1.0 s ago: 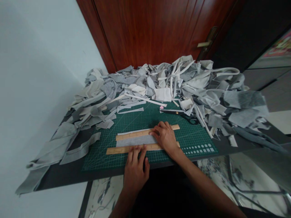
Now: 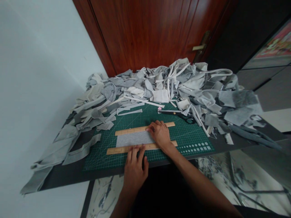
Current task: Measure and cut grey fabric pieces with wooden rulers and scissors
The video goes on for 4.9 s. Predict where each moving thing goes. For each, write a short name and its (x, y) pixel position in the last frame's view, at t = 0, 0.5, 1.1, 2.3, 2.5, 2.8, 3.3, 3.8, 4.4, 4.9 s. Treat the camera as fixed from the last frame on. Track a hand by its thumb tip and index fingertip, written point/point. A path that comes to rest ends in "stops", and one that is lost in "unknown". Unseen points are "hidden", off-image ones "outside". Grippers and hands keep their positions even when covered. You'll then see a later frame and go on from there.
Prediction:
wooden ruler: (145, 128) (146, 128) (146, 128) (150, 130) (153, 133) (158, 140) (165, 142) (150, 141) (148, 137) (148, 137)
left hand: (144, 157)/(145, 146) (141, 140)/(143, 140) (141, 139)/(143, 129) (141, 140)/(142, 137) (141, 139)/(139, 135) (139, 141)/(139, 138) (137, 144)/(142, 139) (137, 144)/(143, 141) (140, 143)/(147, 138) (138, 143)/(144, 135)
right hand: (147, 129)/(149, 129) (150, 128)/(150, 129) (150, 128)/(149, 129) (153, 133)/(154, 129) (154, 135)/(155, 132) (161, 143)/(160, 139) (185, 142)/(181, 140) (155, 143)/(153, 138) (153, 138)/(150, 133) (155, 137)/(152, 132)

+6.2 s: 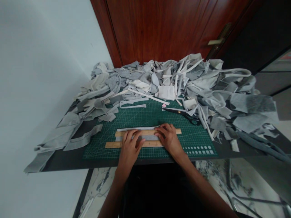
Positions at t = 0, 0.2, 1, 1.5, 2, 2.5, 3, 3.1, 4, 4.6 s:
pink tailor's chalk: (164, 105) (164, 105) (163, 102) (164, 105) (125, 129) (120, 129) (118, 130) (119, 130) (126, 129) (137, 129)
left hand: (142, 138)/(143, 132) (142, 138)/(143, 132) (140, 138)/(143, 131) (140, 139)/(142, 130) (144, 145)/(142, 137) (148, 147)/(143, 139) (149, 150)/(143, 137) (149, 150)/(143, 137) (148, 148)/(142, 135) (147, 148)/(142, 134)
right hand: (156, 133)/(154, 130) (157, 132)/(155, 129) (164, 105)/(161, 105) (165, 106)/(164, 107) (126, 128)/(124, 131) (120, 129)/(119, 131) (119, 130)/(118, 131) (119, 130)/(118, 131) (129, 130)/(128, 131) (139, 129)/(138, 130)

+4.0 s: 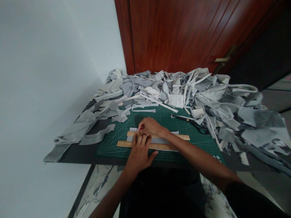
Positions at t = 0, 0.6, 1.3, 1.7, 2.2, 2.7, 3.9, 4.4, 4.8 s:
wooden ruler: (158, 136) (158, 135) (157, 136) (159, 135) (159, 135) (158, 135) (158, 127) (162, 127) (164, 127)
pink tailor's chalk: (138, 130) (147, 131) (160, 131) (170, 132) (188, 132) (191, 130) stops
left hand: (157, 151)/(152, 138) (157, 150)/(152, 137) (157, 148)/(153, 135) (157, 148)/(153, 135) (157, 146)/(153, 134) (156, 148)/(152, 139) (155, 151)/(152, 141) (154, 150)/(154, 141) (158, 129)/(162, 126)
right hand: (140, 131)/(138, 132) (149, 131)/(148, 132) (163, 132)/(161, 133) (173, 133)/(171, 134) (189, 133)/(188, 134) (164, 137)/(162, 136) (162, 128)/(159, 128) (165, 128)/(161, 127) (165, 128)/(161, 128)

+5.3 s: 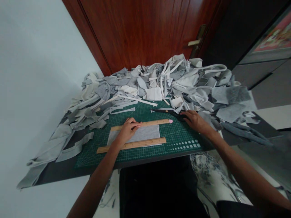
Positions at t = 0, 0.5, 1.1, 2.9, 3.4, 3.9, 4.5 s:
pink tailor's chalk: (170, 121) (171, 120) (173, 108) (155, 106) stops
black scissors: (170, 112) (170, 112) (170, 112) hidden (192, 125) (181, 124) (179, 121)
right hand: (184, 117)/(179, 115) (172, 121)/(172, 121) (172, 109)/(171, 108) unknown

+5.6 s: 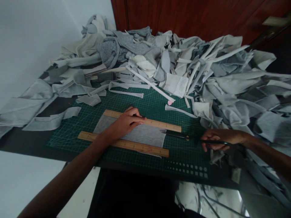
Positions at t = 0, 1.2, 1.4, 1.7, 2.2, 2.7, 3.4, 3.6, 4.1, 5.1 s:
black scissors: (193, 139) (182, 139) (182, 139) (182, 140) (178, 139) (174, 137) (173, 135) (174, 135) (166, 133) (165, 132)
left hand: (143, 122)/(147, 123) (144, 123)/(146, 123) (144, 123)/(145, 124) (143, 122)/(146, 124) (143, 122)/(146, 121) (142, 121)/(146, 121) (140, 119)/(146, 121) (141, 119)/(144, 120) (140, 118)/(143, 120) (137, 116)/(136, 119)
right hand: (212, 147)/(206, 153) (197, 150)/(195, 152) (196, 152)/(195, 154) (198, 151)/(196, 155) (191, 150)/(191, 153) (186, 149)/(187, 152) (186, 147)/(188, 150) (186, 143)/(188, 147) (179, 141)/(180, 145) (177, 139)/(179, 143)

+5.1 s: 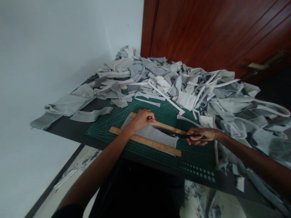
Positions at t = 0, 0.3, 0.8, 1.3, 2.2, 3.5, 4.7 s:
black scissors: (178, 134) (174, 134) (172, 133) (171, 133) (164, 130) (159, 128) (153, 126)
left hand: (154, 120)/(153, 122) (152, 119)/(153, 121) (152, 120)/(153, 121) (149, 119)/(152, 121) (145, 118)/(145, 119) (145, 117)/(146, 118) (142, 117)/(139, 117)
right hand: (190, 139)/(189, 145) (185, 139)/(186, 144) (182, 137)/(183, 143) (181, 140)/(182, 144) (174, 135)/(176, 140) (167, 133)/(170, 138) (160, 130)/(163, 136)

